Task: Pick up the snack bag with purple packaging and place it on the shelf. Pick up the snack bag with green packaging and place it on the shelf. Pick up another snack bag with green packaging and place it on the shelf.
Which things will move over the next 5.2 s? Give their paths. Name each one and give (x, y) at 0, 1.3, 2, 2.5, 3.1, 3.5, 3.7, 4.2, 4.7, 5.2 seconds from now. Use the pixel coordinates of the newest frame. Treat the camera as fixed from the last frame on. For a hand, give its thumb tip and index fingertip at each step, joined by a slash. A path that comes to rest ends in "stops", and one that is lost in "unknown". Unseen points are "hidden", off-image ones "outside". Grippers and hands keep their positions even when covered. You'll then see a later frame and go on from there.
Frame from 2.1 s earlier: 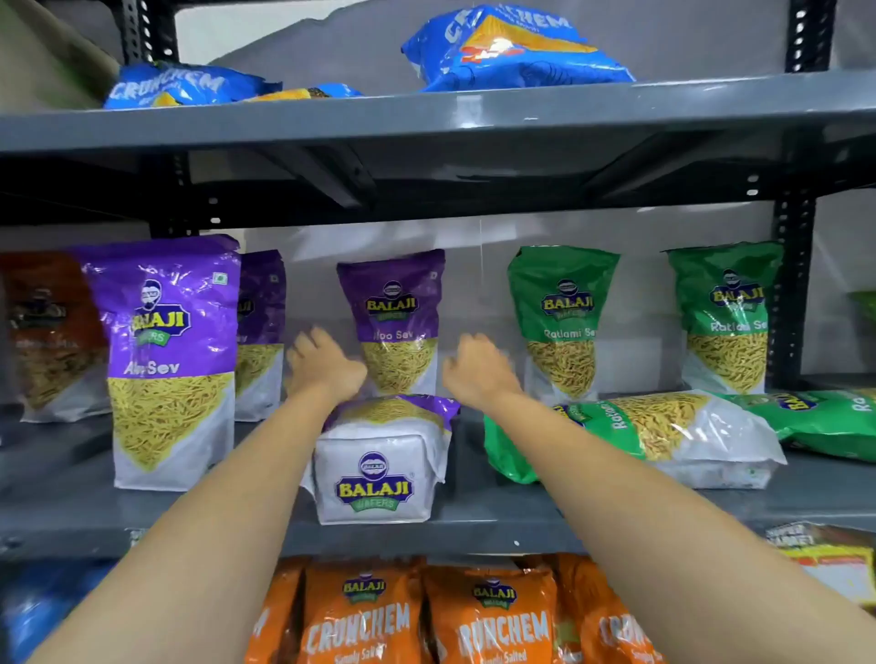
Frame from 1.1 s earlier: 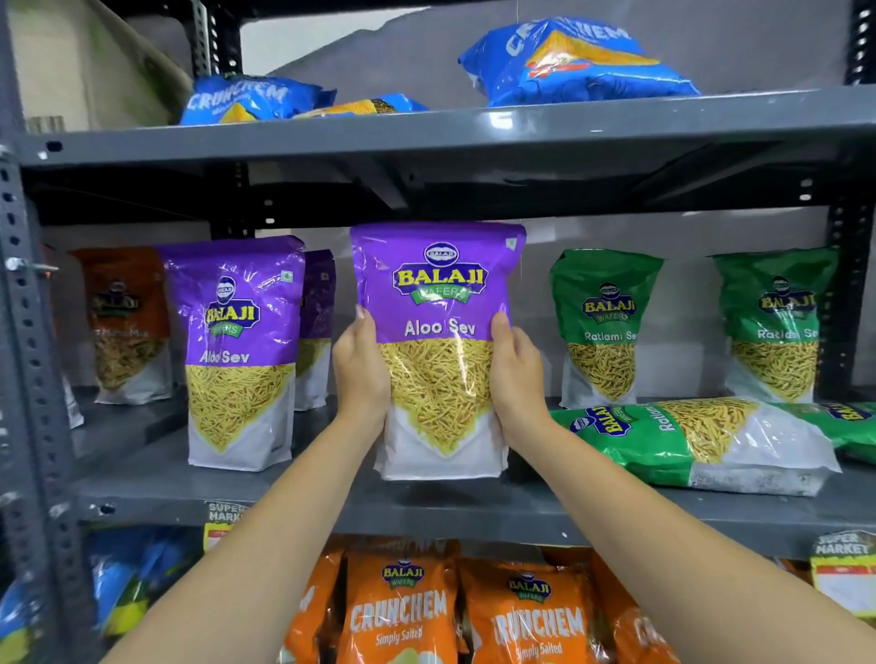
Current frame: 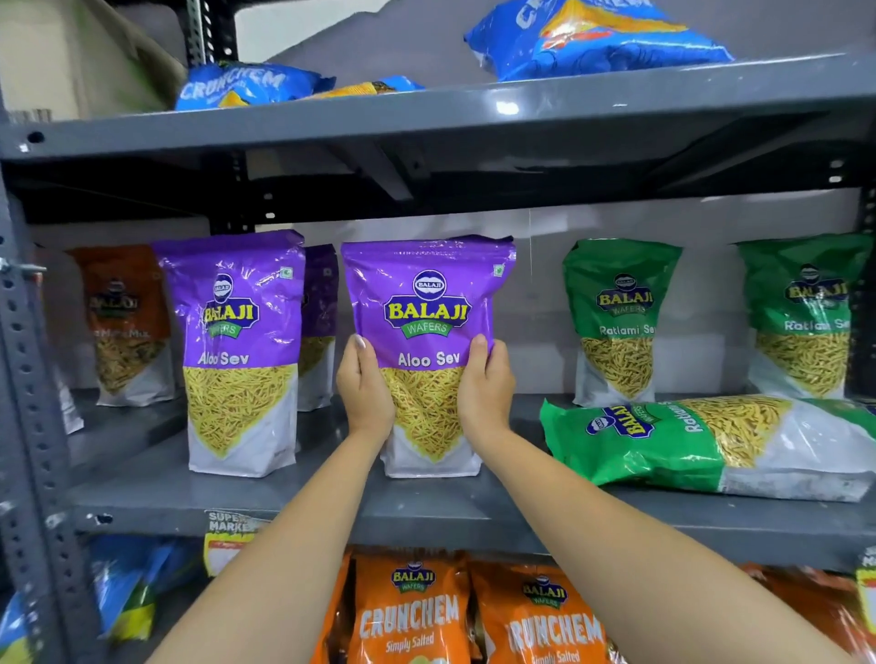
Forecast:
purple Aloo Sev snack bag: (428, 363) (394, 355) stops
green Ratlami Sev snack bag: (714, 444) (683, 437) (677, 336) (712, 323) (650, 350) (646, 348) (649, 346) (650, 344) (657, 345) (657, 345)
left hand: (362, 339)/(385, 354) (612, 436)/(597, 420) (595, 248)/(587, 256) (625, 202)/(632, 201) (588, 244)/(589, 256) (575, 249)/(587, 259) (573, 257)/(590, 269) (567, 366)/(551, 346) outside outside/(857, 411)
right hand: (483, 338)/(470, 354) (693, 394)/(680, 396) (742, 340)/(726, 370) (789, 364)/(786, 363) (704, 383)/(706, 386) (701, 382)/(707, 383) (702, 381)/(706, 381) (732, 374)/(741, 364) outside outside

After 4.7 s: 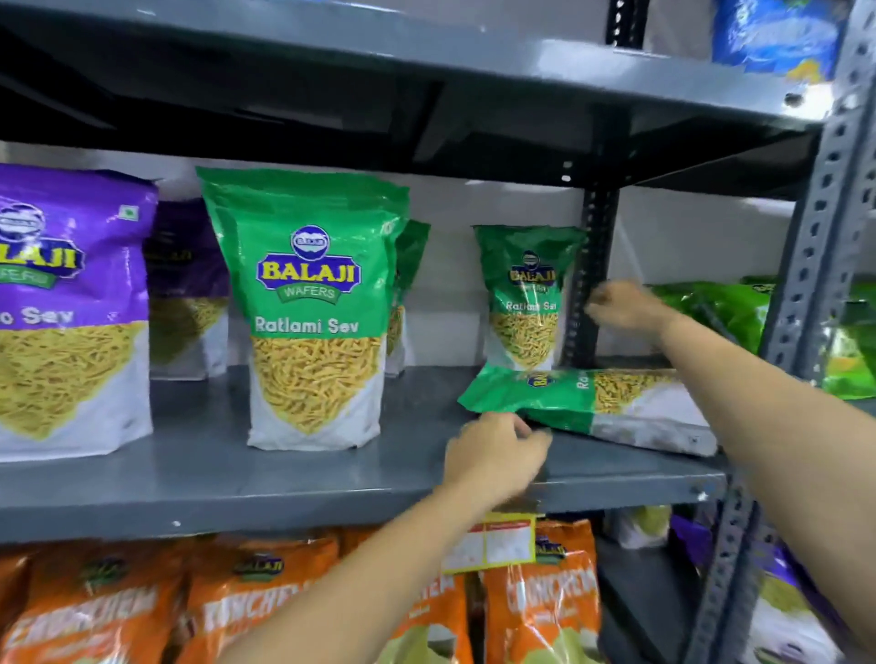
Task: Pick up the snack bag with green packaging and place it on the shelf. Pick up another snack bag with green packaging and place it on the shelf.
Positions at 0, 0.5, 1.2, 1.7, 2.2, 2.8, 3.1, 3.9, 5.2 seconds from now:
green Ratlami Sev snack bag: (598, 403) (574, 401) (539, 316) (531, 297) (510, 319) (511, 317) (510, 318) (530, 317) (579, 321)
left hand: (546, 432)/(534, 444) (525, 357)/(517, 381) (467, 246)/(436, 245) (464, 227)/(440, 220) (455, 254)/(439, 249) (511, 433)/(462, 371) (517, 435)/(461, 376) (531, 432)/(468, 360) (273, 374)/(269, 348)
right hand: (583, 309)/(592, 325) (578, 373)/(594, 392) (587, 329)/(580, 337) (578, 328)/(570, 328) (552, 344)/(545, 346) (584, 250)/(571, 258) (584, 250)/(572, 253) (561, 444)/(548, 384) (312, 434)/(351, 364)

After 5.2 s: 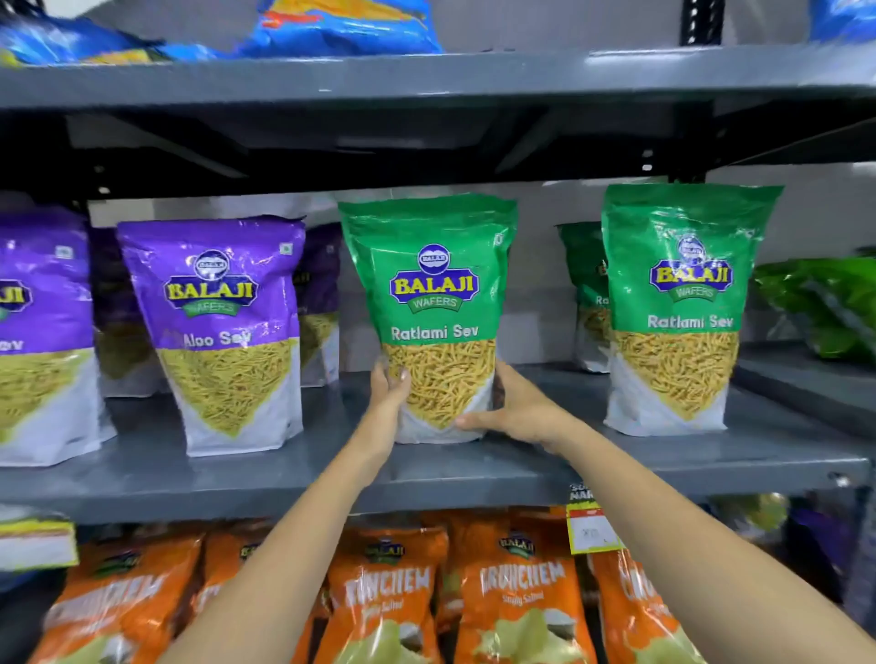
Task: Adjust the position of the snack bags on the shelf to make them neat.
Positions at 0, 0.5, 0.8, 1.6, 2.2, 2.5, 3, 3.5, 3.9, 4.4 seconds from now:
purple Aloo Sev snack bag: (222, 338) (222, 338) (222, 338) (222, 338) (255, 338) (257, 338) (255, 339) (236, 340) stops
green Ratlami Sev snack bag: (434, 322) (469, 321) (472, 322) (474, 321) (474, 321) (474, 321) (474, 321) (474, 321) (471, 319) (465, 322)
left hand: (406, 377)/(395, 354) (454, 387)/(426, 343) (458, 389)/(430, 342) (164, 362)/(153, 335) (215, 408)/(197, 369) (208, 413)/(197, 372) (212, 416)/(196, 376) (363, 402)/(384, 373) (447, 390)/(430, 394) (425, 361)/(386, 329)
right hand: (448, 428)/(463, 365) (488, 430)/(495, 375) (495, 430)/(500, 375) (345, 365)/(350, 341) (252, 439)/(309, 392) (256, 442)/(319, 386) (262, 441)/(319, 389) (538, 396)/(555, 362) (514, 419)/(515, 380) (547, 357)/(569, 313)

